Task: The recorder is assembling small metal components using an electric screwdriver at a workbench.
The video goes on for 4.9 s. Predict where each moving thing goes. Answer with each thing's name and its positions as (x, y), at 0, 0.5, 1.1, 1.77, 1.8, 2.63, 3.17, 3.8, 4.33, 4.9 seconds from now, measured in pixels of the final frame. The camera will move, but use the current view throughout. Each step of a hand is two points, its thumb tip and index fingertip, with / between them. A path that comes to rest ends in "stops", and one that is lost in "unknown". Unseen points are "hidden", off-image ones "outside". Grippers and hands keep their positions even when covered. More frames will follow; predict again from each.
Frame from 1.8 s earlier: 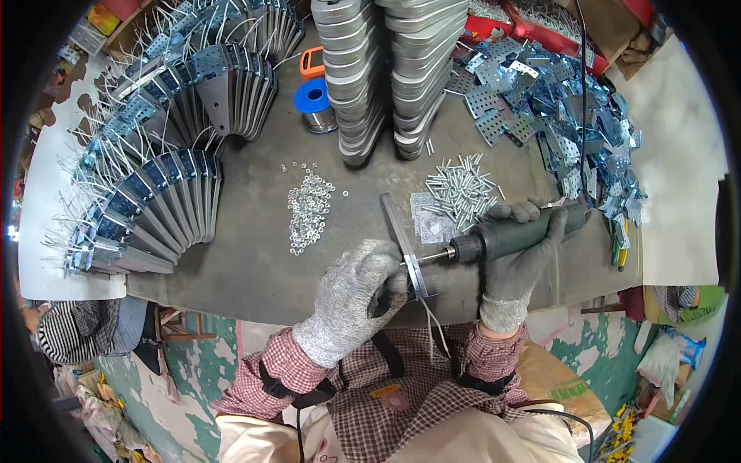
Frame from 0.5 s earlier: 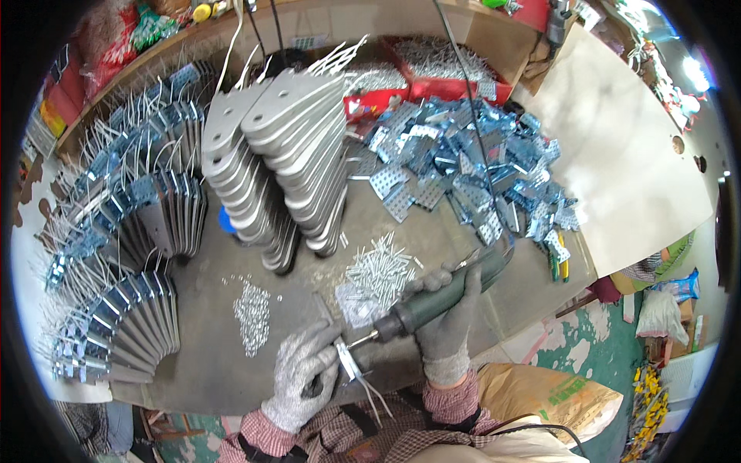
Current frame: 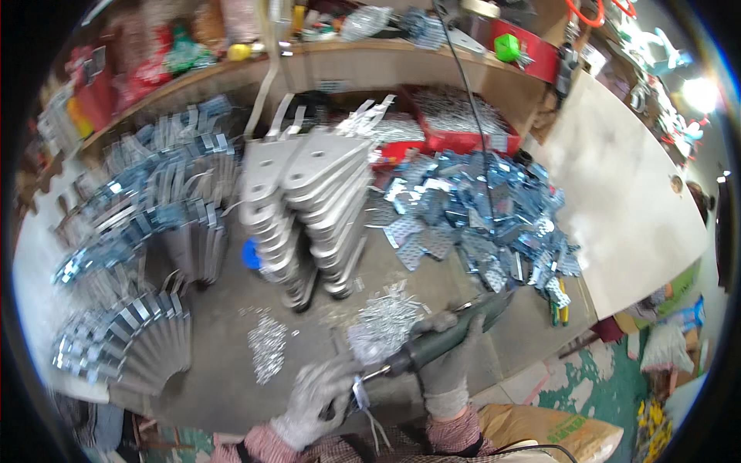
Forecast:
dark green electric screwdriver: (446, 339) (489, 304) (505, 315) stops
triangular metal plate with blue brackets: (357, 387) (338, 397) (316, 395) (157, 235) (164, 234) (176, 245) stops
triangular metal plate with white wires: (321, 160) (321, 160) (321, 160) (321, 160) (321, 160) (338, 248) (347, 284) (345, 270) (349, 392) (360, 382)
blue perforated metal bracket: hidden hidden hidden hidden hidden (464, 340) (461, 338) (456, 340) (422, 363) (383, 387)
left hand: (346, 389)/(354, 384) (334, 413)/(335, 381) (303, 418)/(300, 404) (195, 256)/(172, 248) (190, 253)/(169, 246) (413, 180)/(388, 141) (326, 328)/(342, 302) (365, 325)/(388, 297) (352, 419)/(360, 356) (374, 415)/(364, 350)
right hand: (484, 315)/(456, 308) (502, 319)/(506, 281) (469, 254)/(472, 235) (479, 240)/(484, 217) (477, 241)/(482, 219) (464, 358)/(463, 347) (464, 355)/(462, 345) (462, 355)/(461, 345) (433, 363)/(421, 345) (406, 393)/(391, 387)

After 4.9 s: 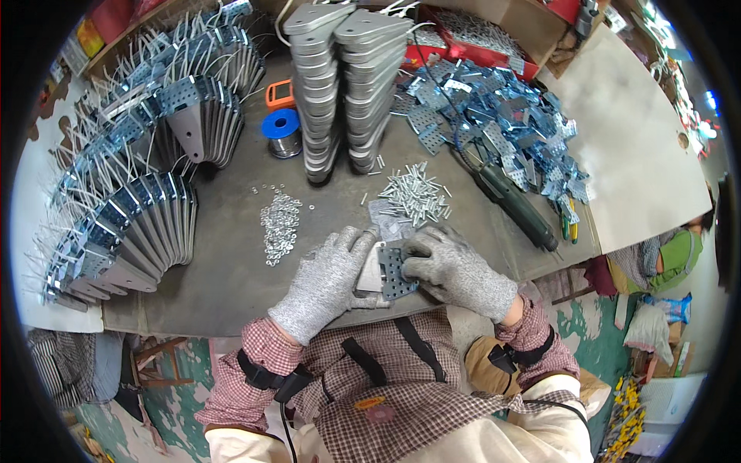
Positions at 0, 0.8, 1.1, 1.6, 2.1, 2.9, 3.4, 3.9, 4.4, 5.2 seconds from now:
dark green electric screwdriver: (514, 205) (514, 205) (514, 205) (514, 205) (514, 205) (514, 205) (514, 205) (514, 205) (514, 205) (496, 195)
triangular metal plate with white wires: (369, 271) (381, 268) (378, 267) (379, 267) (381, 263) (397, 285) (471, 254) (387, 275) (387, 279) (372, 277)
blue perforated metal bracket: (396, 271) (409, 260) (405, 258) (395, 265) (406, 254) (407, 273) (485, 230) hidden hidden (372, 249)
blue perforated metal bracket: hidden hidden hidden hidden hidden hidden hidden (376, 239) (369, 248) (363, 250)
left hand: (384, 307)/(375, 230) (394, 294)/(390, 229) (395, 292)/(379, 229) (401, 295)/(373, 235) (400, 294)/(386, 224) (411, 309)/(395, 260) (423, 131)/(413, 115) (361, 247)/(357, 214) (361, 256)/(355, 226) (380, 311)/(355, 257)
right hand: (420, 280)/(405, 271) (429, 215)/(425, 203) (415, 226)/(413, 216) (386, 249)/(382, 237) (441, 187)/(434, 157) (412, 309)/(414, 269) (463, 266)/(487, 239) (396, 279)/(381, 234) (399, 281)/(383, 236) (484, 223)/(499, 191)

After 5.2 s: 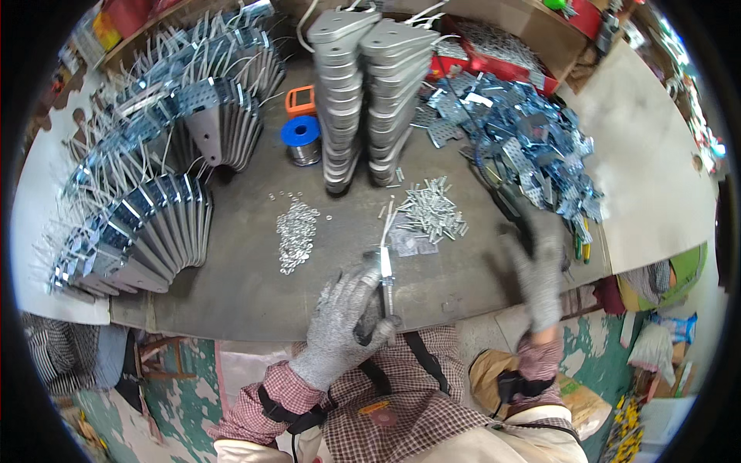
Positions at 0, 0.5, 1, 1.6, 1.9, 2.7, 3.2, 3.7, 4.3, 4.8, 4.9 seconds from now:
dark green electric screwdriver: (518, 214) (538, 232) (491, 251) (489, 249) (491, 249) (484, 250) (486, 252) (488, 244) (495, 248) (488, 243) (483, 240)
triangular metal plate with white wires: (388, 289) (387, 286) (385, 293) (390, 301) (392, 298) (392, 296) (390, 296) (380, 296) (380, 278) (374, 270) (374, 270)
blue perforated metal bracket: (390, 263) (388, 266) (384, 272) (389, 266) (390, 264) (391, 265) (390, 267) (377, 267) (387, 283) (394, 294) (392, 291)
blue perforated metal bracket: (381, 263) (379, 265) (375, 271) (377, 267) (379, 266) (380, 266) (382, 270) (364, 271) (370, 270) (383, 294) (382, 292)
left hand: (394, 324)/(373, 270) (402, 328)/(376, 272) (396, 336)/(373, 275) (319, 230)/(326, 212) (328, 232)/(328, 216) (383, 313)/(380, 290) (385, 305)/(381, 285) (372, 306)/(354, 279) (383, 319)/(384, 294) (316, 219)/(317, 207) (319, 220)/(320, 212)
right hand: (504, 243)/(520, 210) (569, 223)/(544, 189) (532, 232)/(515, 217) (527, 228)/(509, 206) (528, 228)/(509, 206) (524, 224)/(509, 224) (528, 228)/(514, 227) (514, 223)/(497, 208) (539, 229)/(520, 212) (520, 221)/(499, 206) (519, 218)/(498, 203)

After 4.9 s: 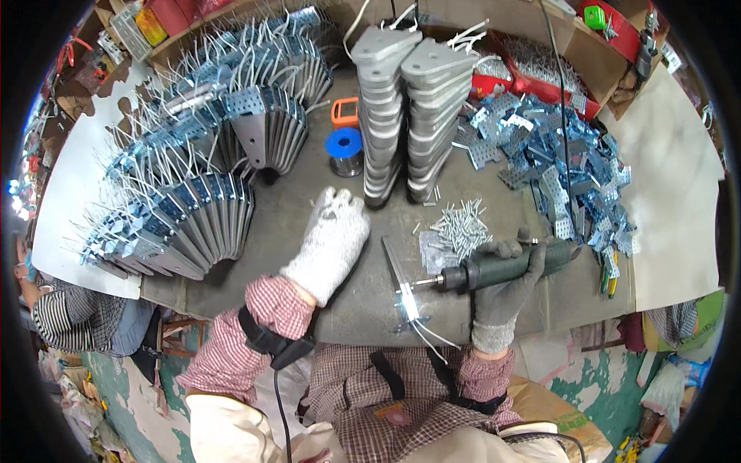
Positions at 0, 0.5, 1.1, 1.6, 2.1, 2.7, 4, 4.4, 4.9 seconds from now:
dark green electric screwdriver: (507, 266) (497, 264) (495, 264) (499, 259) (503, 255) (503, 248) (588, 278) stops
triangular metal plate with white wires: (401, 284) (400, 283) (402, 281) (401, 280) (401, 285) (401, 292) (251, 127) (243, 130) (243, 130)
blue perforated metal bracket: (416, 306) (412, 307) (414, 306) (412, 303) (413, 303) (413, 312) (247, 107) (235, 107) (235, 107)
blue perforated metal bracket: (405, 306) (404, 310) (408, 310) (406, 307) (403, 309) (403, 322) hidden hidden hidden
left hand: (355, 232)/(356, 223) (394, 309)/(384, 291) (398, 306)/(391, 297) (399, 306)/(390, 295) (395, 304)/(398, 293) (390, 324)/(398, 308) (272, 150)/(242, 137) (412, 28)/(389, 19) (417, 40)/(363, 13)
right hand: (544, 248)/(526, 231) (542, 250)/(525, 231) (544, 252)/(528, 248) unknown

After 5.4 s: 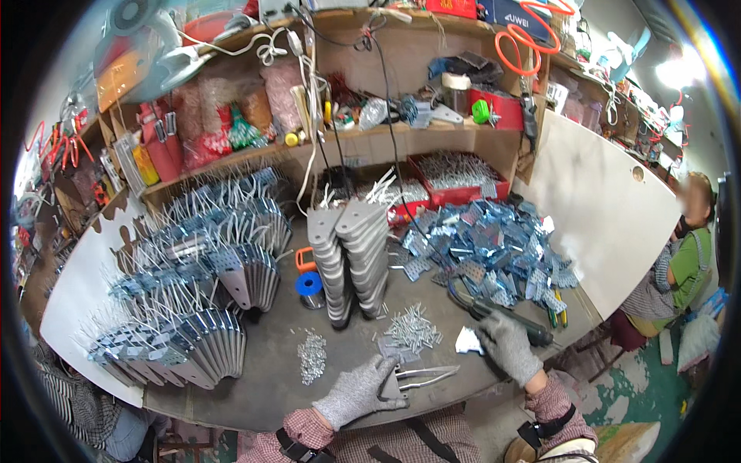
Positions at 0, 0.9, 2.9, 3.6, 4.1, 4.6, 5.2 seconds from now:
triangular metal plate with white wires: (389, 383) (395, 387) (393, 388) (470, 384) (455, 371) (439, 371) (389, 404)
blue perforated metal bracket: (469, 340) (411, 379) (409, 373) (473, 374) (459, 359) (444, 354) (420, 363)
blue perforated metal bracket: hidden hidden hidden hidden (416, 245) (374, 361) (371, 379)
left hand: (408, 406)/(395, 359) (412, 407)/(396, 355) (410, 406)/(400, 357) (460, 381)/(457, 374) (434, 269)/(433, 259) (369, 348)/(371, 334) (369, 385)/(364, 355)
right hand: (480, 335)/(483, 328) (434, 351)/(428, 337) (419, 397)/(410, 390) (449, 395)/(463, 364) (452, 383)/(458, 355) (433, 380)/(438, 351) (389, 399)/(378, 388)

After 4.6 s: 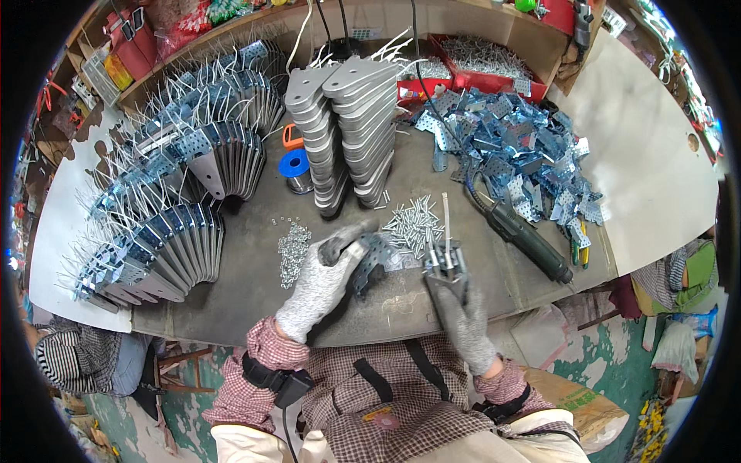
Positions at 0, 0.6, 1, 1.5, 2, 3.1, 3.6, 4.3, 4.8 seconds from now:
dark green electric screwdriver: (529, 242) (529, 242) (529, 242) (529, 242) (532, 227) (469, 264) (469, 262) (467, 263) (463, 265)
triangular metal plate with white wires: (447, 284) (381, 322) (375, 326) (373, 307) (380, 309) (377, 316) stops
blue perforated metal bracket: (456, 263) (426, 270) (404, 275) (375, 281) (381, 284) (376, 290) stops
blue perforated metal bracket: (370, 262) (363, 288) (356, 289) (366, 281) (373, 285) (366, 291) stops
left hand: (365, 244)/(370, 225) (360, 296)/(357, 254) (359, 294)/(350, 250) (374, 341)/(363, 294) (389, 345)/(365, 299) (366, 339)/(342, 286) (327, 267)/(325, 230) (326, 262)/(326, 251) (374, 320)/(360, 306)
right hand: (439, 294)/(449, 258) (383, 315)/(372, 296) (380, 317)/(364, 297) (363, 328)/(373, 280) (529, 235)/(543, 208) (508, 239)/(488, 223) (504, 238)/(484, 222) (502, 233)/(483, 222) (500, 235)/(482, 231)

